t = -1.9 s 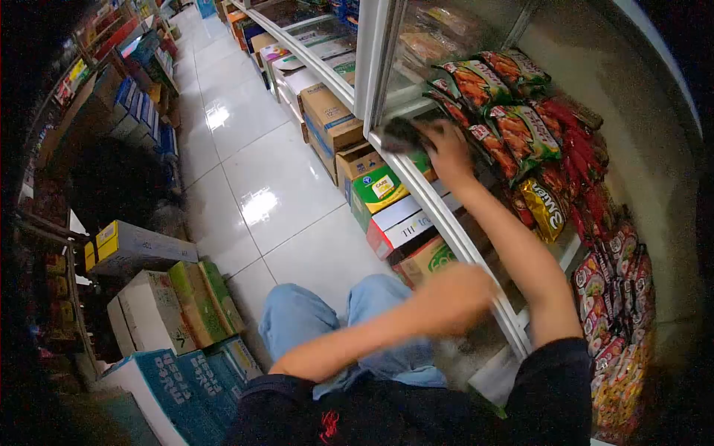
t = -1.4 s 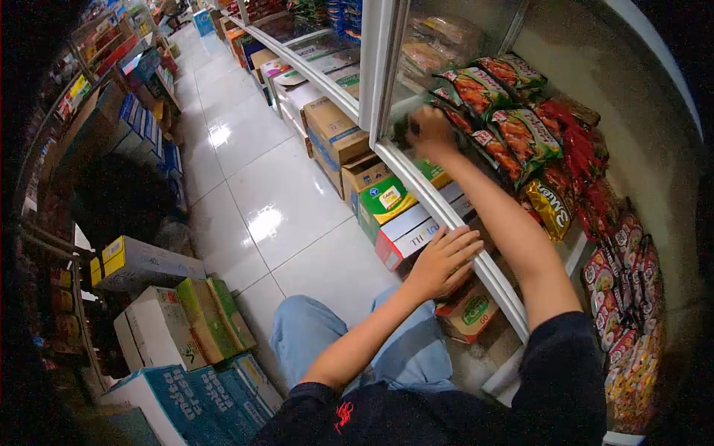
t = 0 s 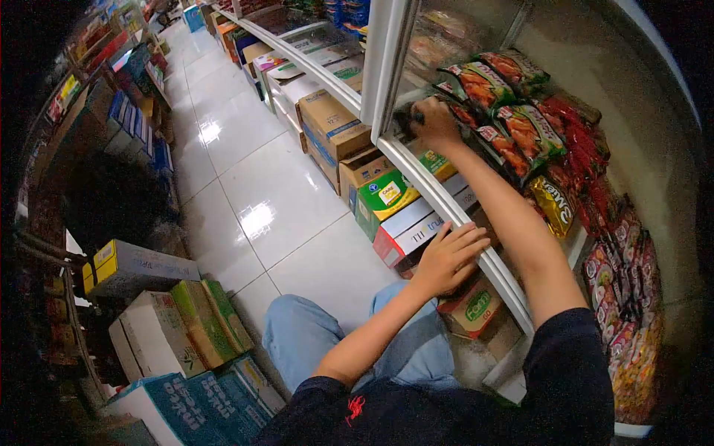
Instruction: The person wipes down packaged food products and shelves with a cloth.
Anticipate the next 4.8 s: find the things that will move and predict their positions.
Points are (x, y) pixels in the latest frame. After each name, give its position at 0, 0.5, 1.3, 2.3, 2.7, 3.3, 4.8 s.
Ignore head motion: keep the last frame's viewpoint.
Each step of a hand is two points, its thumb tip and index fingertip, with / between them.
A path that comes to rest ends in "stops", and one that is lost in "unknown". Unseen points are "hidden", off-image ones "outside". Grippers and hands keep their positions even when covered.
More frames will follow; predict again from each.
dark plaid cleaning cloth: (409, 122) (403, 145) (422, 128) (403, 121) (437, 171) (428, 167) (423, 168)
right hand: (407, 129)/(412, 108) (409, 151)/(411, 131) (422, 141)/(422, 127) (405, 130)/(407, 112) (450, 177)/(435, 156) (432, 174)/(429, 151) (422, 173)/(426, 148)

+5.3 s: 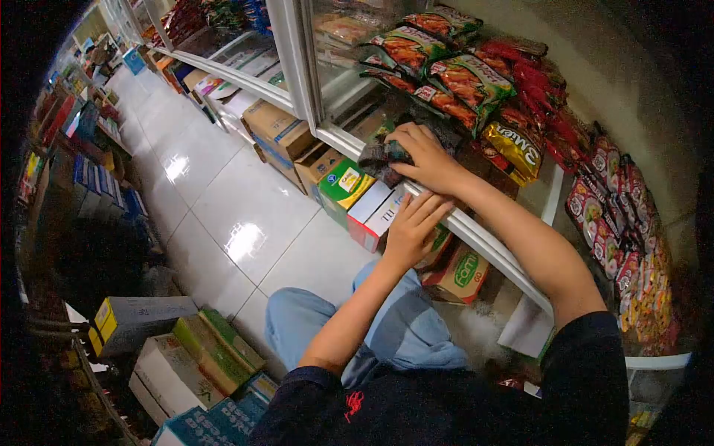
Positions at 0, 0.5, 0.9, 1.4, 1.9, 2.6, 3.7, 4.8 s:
dark plaid cleaning cloth: (390, 153) (377, 140) (343, 106) (469, 196) (535, 224) (541, 181) (612, 329) (445, 268)
left hand: (429, 227)/(448, 203) (429, 227)/(449, 202) (428, 232)/(447, 202) (427, 230)/(441, 211) (458, 222)/(462, 195) (458, 221)/(463, 195) (455, 226)/(467, 201) (419, 259)/(412, 227)
right hand: (390, 163)/(384, 134) (385, 152)/(379, 125) (348, 116)/(345, 89) (468, 214)/(468, 189) (535, 237)/(536, 217) (536, 194)/(547, 171) (602, 326)/(614, 324) (448, 282)/(453, 257)

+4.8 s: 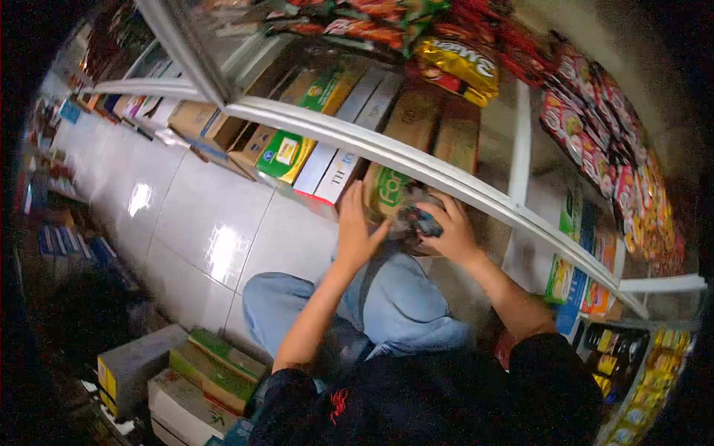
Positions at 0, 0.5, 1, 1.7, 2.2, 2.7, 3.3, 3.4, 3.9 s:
dark plaid cleaning cloth: (415, 221) (414, 123) (406, 104) (371, 171) (380, 169) (379, 176) (377, 185) (376, 186) (388, 191)
left hand: (382, 217)/(363, 183) (490, 318)/(492, 295) (435, 260)/(435, 249) (383, 212)/(349, 199) (387, 212)/(351, 197) (388, 211)/(349, 194) (382, 212)/(354, 196) stops
right hand: (423, 236)/(420, 206) (404, 146)/(409, 120) (398, 120)/(400, 106) (384, 161)/(386, 139) (387, 174)/(389, 160) (395, 137)/(401, 117) (382, 184)/(379, 164) (382, 192)/(375, 171) (389, 194)/(386, 177)

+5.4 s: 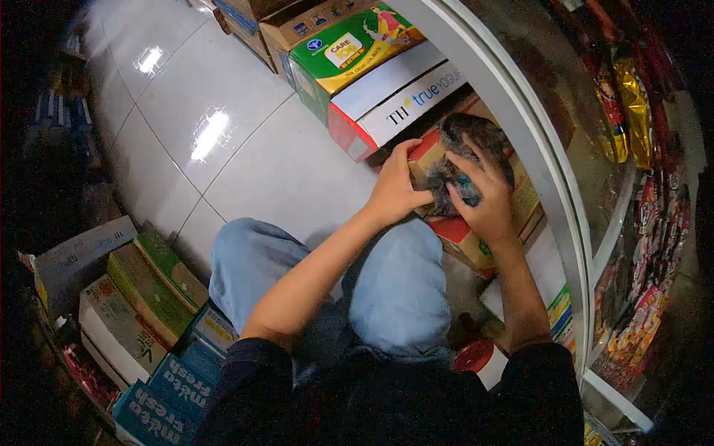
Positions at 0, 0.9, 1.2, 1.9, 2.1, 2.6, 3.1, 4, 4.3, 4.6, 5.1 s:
dark plaid cleaning cloth: (463, 167) (462, 157) (473, 138) (404, 91) (383, 79) (307, 132) (354, 155) (360, 165) (351, 141) (383, 186) (365, 156)
left hand: (441, 194)/(416, 143) (442, 192)/(415, 141) (439, 192)/(415, 140) (367, 137)/(329, 103) (366, 134)/(331, 111) (324, 141)/(312, 130) (332, 144)/(347, 138) (347, 148)/(344, 149) (334, 125)/(325, 120) (364, 161)/(365, 161) (337, 142)/(342, 130)
right hand: (469, 172)/(462, 141) (461, 163)/(467, 137) (470, 152)/(476, 136) (422, 75)/(432, 55) (384, 101)/(391, 75) (365, 96)/(352, 81) (383, 76)/(377, 82) (380, 91)/(376, 89) (376, 90)/(374, 87) (376, 91)/(374, 87) (367, 104)/(360, 81)

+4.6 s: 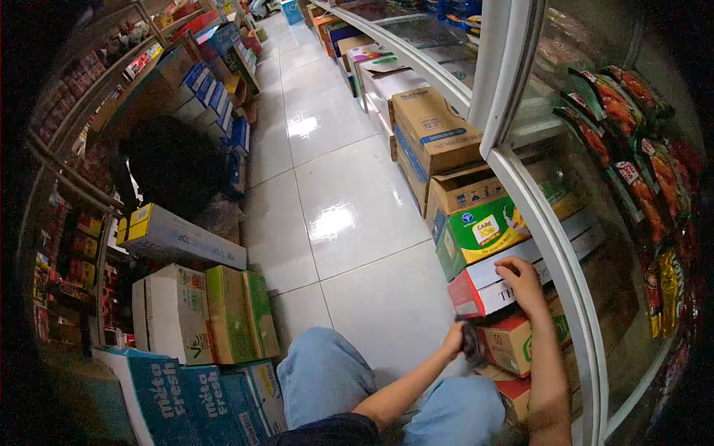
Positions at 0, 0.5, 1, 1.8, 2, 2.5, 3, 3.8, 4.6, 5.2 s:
dark plaid cleaning cloth: (471, 342) (475, 318) (502, 242) (512, 248) (479, 245) (487, 211) (506, 200) (510, 185) (488, 213) (439, 250)
left hand: (465, 318)/(465, 317) (461, 301)/(467, 294) (475, 261)/(462, 220) (478, 259)/(464, 211) (475, 256)/(461, 208) (476, 257)/(444, 211) (470, 263)/(442, 227) (471, 264)/(446, 231) (469, 262)/(446, 234) (448, 257)/(445, 242)
right hand: (499, 271)/(497, 267) (491, 283)/(492, 263) (499, 256)/(509, 230) (505, 262)/(517, 243) (481, 257)/(490, 236) (474, 218)/(482, 209) (499, 217)/(501, 208) (495, 195)/(495, 186) (478, 222)/(483, 208) (466, 223)/(470, 210)

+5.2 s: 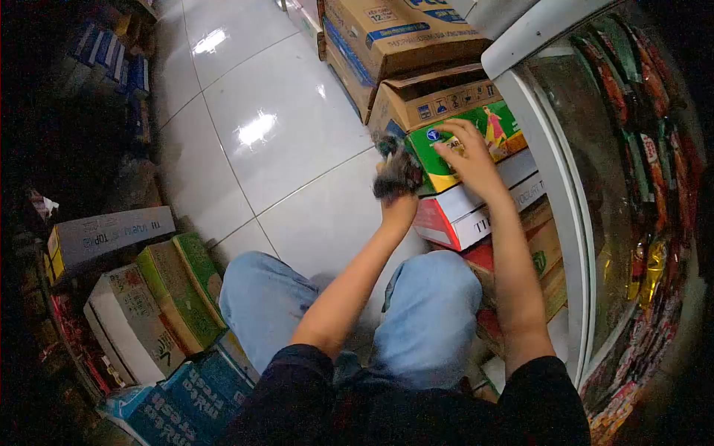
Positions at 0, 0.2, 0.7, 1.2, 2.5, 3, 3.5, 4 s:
dark plaid cleaning cloth: (396, 172) (383, 185) (395, 175) (404, 198) (384, 177) (315, 362) hidden hidden
left hand: (408, 180)/(402, 161) (398, 196)/(399, 177) (383, 166)/(372, 157) (398, 177)/(389, 174) (375, 159)/(376, 160) (276, 336)/(303, 333) unknown
right hand: (438, 147)/(441, 129) (441, 140)/(440, 125) (442, 139)/(439, 129) (442, 138)/(440, 127) (417, 157)/(424, 110) (310, 343)/(309, 311) unknown

